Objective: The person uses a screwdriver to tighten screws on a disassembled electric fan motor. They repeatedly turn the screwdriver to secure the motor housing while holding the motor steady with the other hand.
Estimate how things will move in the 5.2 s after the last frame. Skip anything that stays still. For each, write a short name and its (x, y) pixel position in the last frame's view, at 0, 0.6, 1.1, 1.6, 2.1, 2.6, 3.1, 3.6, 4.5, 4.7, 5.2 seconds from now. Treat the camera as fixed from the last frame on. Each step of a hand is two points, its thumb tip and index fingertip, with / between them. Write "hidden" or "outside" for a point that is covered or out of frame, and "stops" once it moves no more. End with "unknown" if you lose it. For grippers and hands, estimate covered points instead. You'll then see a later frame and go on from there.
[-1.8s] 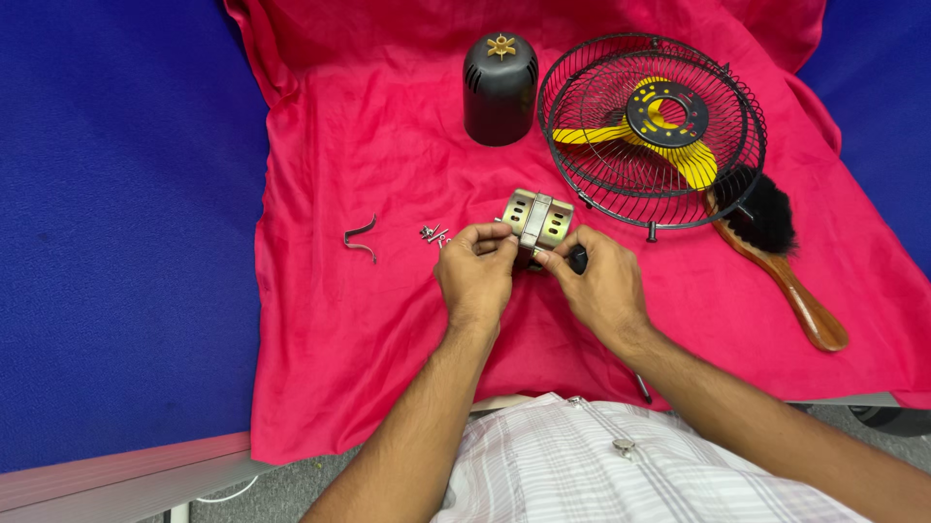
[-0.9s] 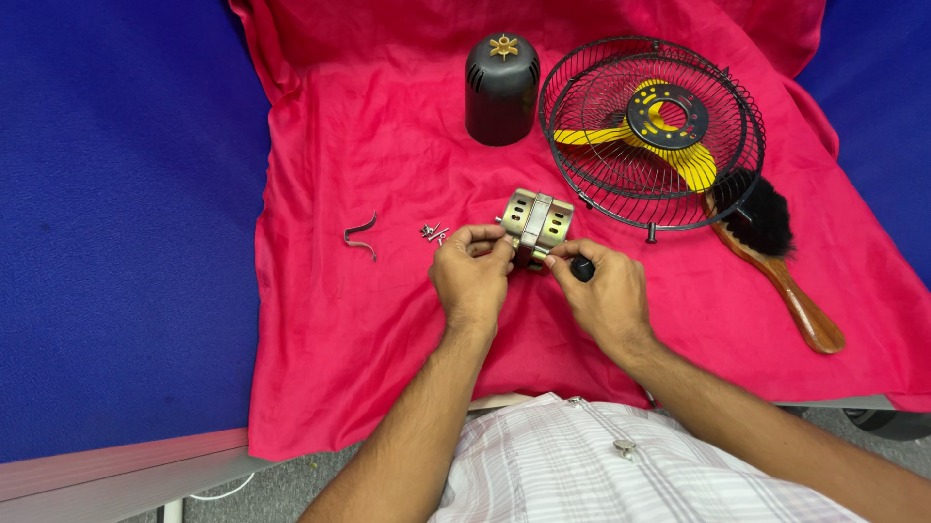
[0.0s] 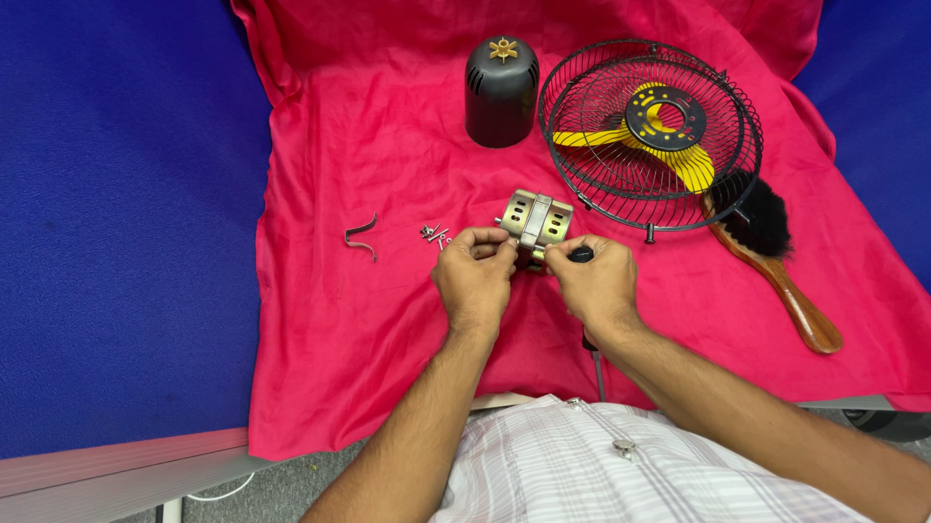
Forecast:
left hand: (509, 240)/(504, 236) (501, 239)/(497, 234) (499, 235)/(495, 234) (502, 236)/(496, 234) (499, 239)/(497, 234) (497, 238)/(499, 229) (525, 244)/(511, 232) (528, 247)/(514, 235) (516, 240)/(500, 226) (517, 239)/(500, 223) (515, 229)/(500, 213)
right hand: (552, 251)/(554, 263) (545, 252)/(547, 257) (540, 252)/(542, 255) (541, 254)/(542, 255) (538, 254)/(541, 255) (540, 256)/(541, 254) (545, 258)/(546, 257) (547, 261)/(547, 258) (549, 258)/(563, 244) (547, 258)/(563, 242) (546, 251)/(563, 207)

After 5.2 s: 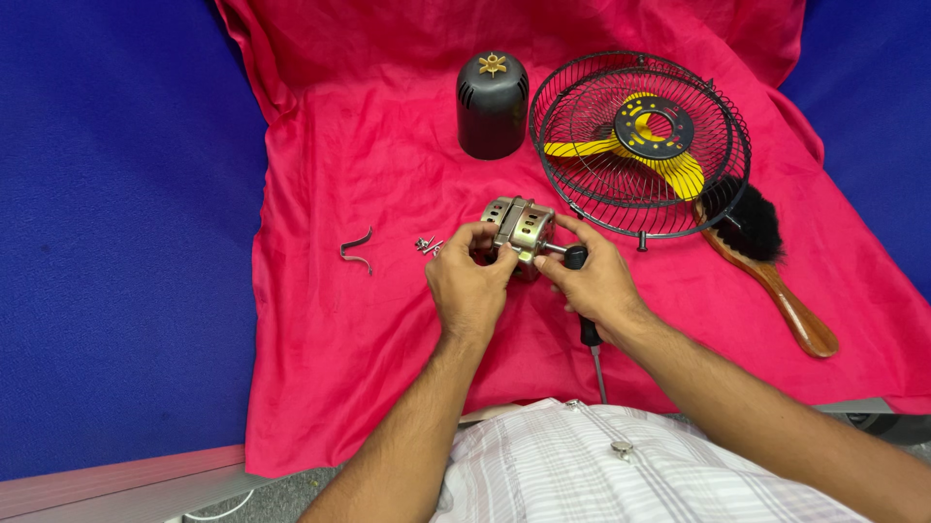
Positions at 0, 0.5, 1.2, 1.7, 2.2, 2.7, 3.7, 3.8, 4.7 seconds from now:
metal fan motor: (518, 231) (514, 236) (529, 251) (522, 256) (521, 259) (528, 264) stops
black-handled screwdriver: (576, 257) (560, 242) (559, 253) (551, 263) (553, 254) (592, 247) (536, 203) (536, 203) (513, 214)
left hand: (508, 244)/(493, 229) (487, 235)/(475, 220) (497, 258)/(494, 246) (495, 271)/(492, 256) (492, 272)/(488, 261) stops
right hand: (539, 265)/(554, 222) (524, 252)/(536, 214) (532, 266)/(547, 224) (525, 278)/(535, 238) (524, 273)/(533, 218) (545, 189)/(548, 170) (528, 122)/(547, 122) (528, 123)/(548, 123) (505, 166)/(501, 136)

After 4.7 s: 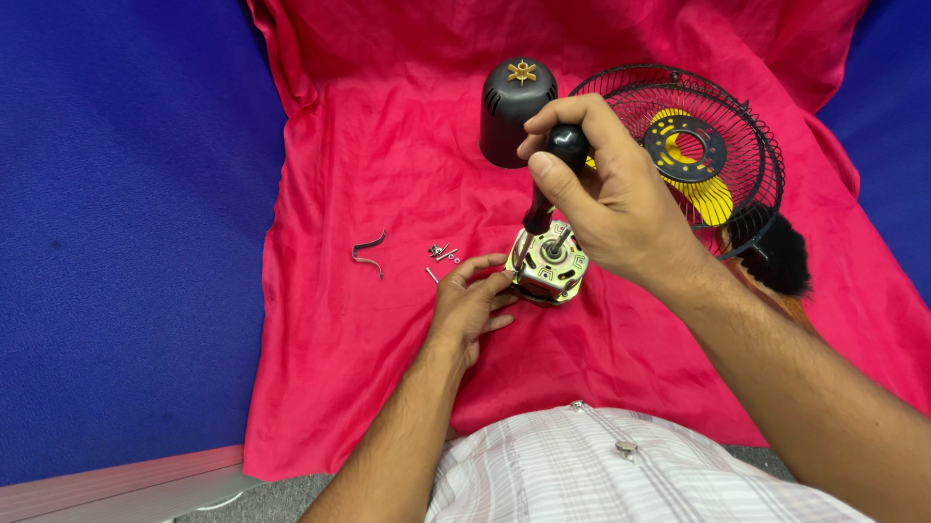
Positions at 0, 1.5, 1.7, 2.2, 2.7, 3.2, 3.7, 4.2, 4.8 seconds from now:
left hand: (510, 274)/(508, 261) (526, 262)/(516, 262) stops
right hand: (537, 160)/(535, 131) (554, 158)/(528, 114) (529, 163)/(528, 121) (536, 162)/(526, 118) (535, 166)/(529, 123) (533, 158)/(539, 114) (527, 174)/(537, 126) stops

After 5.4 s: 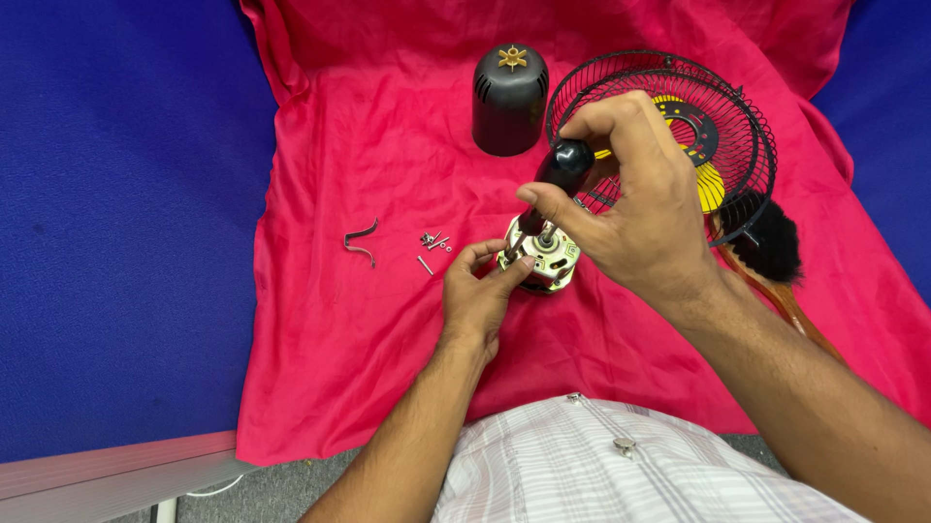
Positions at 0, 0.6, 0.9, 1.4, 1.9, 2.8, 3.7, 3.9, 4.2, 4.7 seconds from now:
black-handled screwdriver: (535, 215) (539, 203) (537, 210) (538, 211) (538, 205) (545, 199) (591, 184) (593, 184) (593, 186) (580, 181)
left hand: (529, 258)/(508, 241) (488, 267)/(481, 247) (491, 270)/(483, 256) (495, 271)/(484, 256) (495, 269)/(483, 256) (494, 269)/(483, 251) (498, 257)/(484, 243) stops
right hand: (525, 188)/(572, 132) (522, 175)/(573, 122) (523, 185)/(573, 129) (522, 187)/(574, 131) (526, 181)/(537, 115) (546, 172)/(571, 122) (611, 146)/(656, 108) (616, 142)/(640, 98) (631, 156)/(642, 94) (581, 142)/(619, 102)

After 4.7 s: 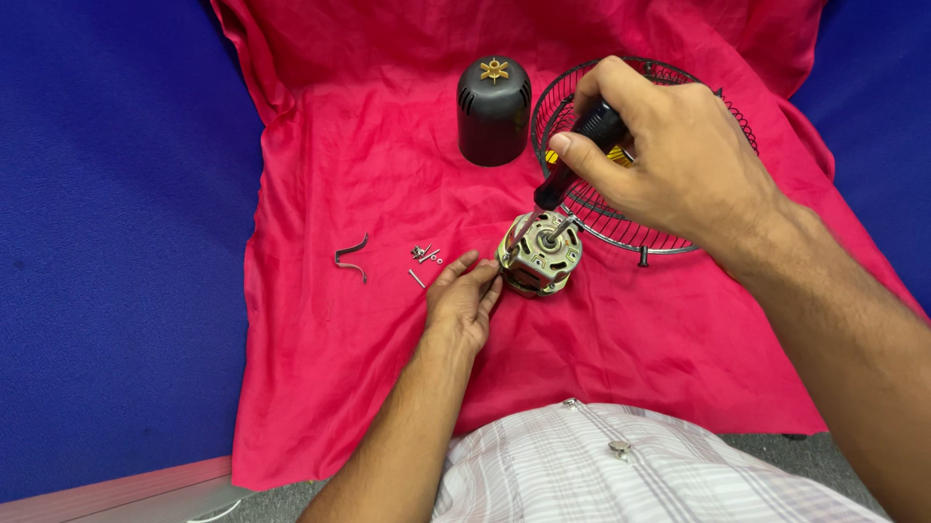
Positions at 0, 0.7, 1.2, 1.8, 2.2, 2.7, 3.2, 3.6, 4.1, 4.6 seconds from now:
black-handled screwdriver: (559, 183) (588, 172) (613, 179) (581, 192) (552, 209) (551, 207) (549, 209) (554, 211) (543, 205) (540, 216)
left hand: (491, 263)/(477, 254) (495, 260)/(481, 243) (505, 261)/(493, 241) (504, 264)/(494, 248) (502, 271)/(497, 255) (498, 273)/(490, 242) (499, 276)/(496, 248) (504, 282)/(497, 257) stops
right hand: (557, 146)/(591, 106) (598, 113)/(653, 90) (635, 122)/(689, 111) (591, 148)/(636, 124) (554, 177)/(596, 145) (550, 172)/(589, 138) (542, 180)/(581, 142) (551, 183)/(592, 150) (560, 195)/(553, 143) (543, 207)/(560, 150)

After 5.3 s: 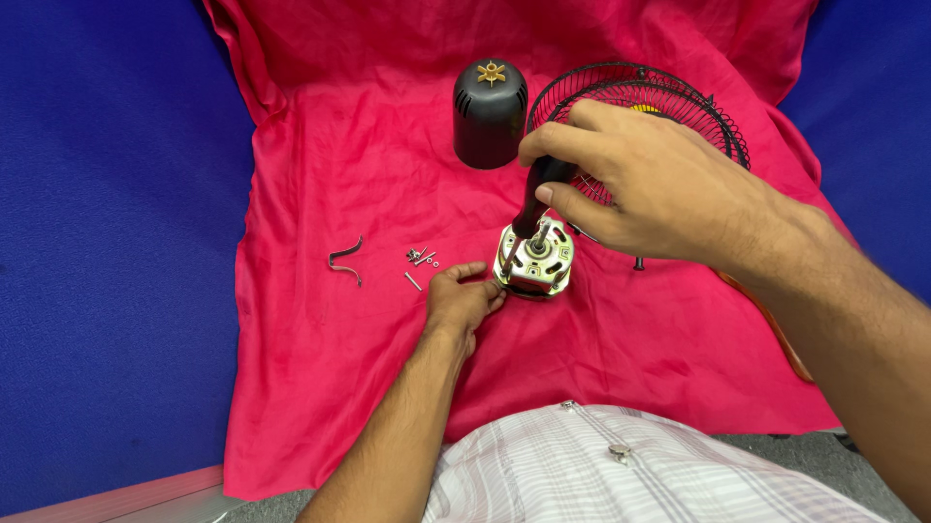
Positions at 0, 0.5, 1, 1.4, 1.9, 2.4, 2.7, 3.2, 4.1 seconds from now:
black-handled screwdriver: (531, 212) (534, 223) (528, 221) (523, 215) (526, 211) (526, 220) (526, 210) (524, 211) (515, 189)
left hand: (497, 284)/(486, 265) (495, 279)/(485, 265) (495, 285)/(484, 268) (495, 280)/(485, 266) (492, 273)/(487, 265) (496, 272)/(495, 257) (512, 263)/(502, 258) (520, 261)/(507, 257) (509, 249)/(500, 245)
right hand: (547, 204)/(531, 158) (525, 207)/(579, 163) (545, 217)/(532, 162) (528, 233)/(515, 179) (545, 181)/(509, 144) (516, 204)/(526, 159) (523, 179)/(525, 133) (516, 179)/(510, 138) (489, 211)/(491, 165)

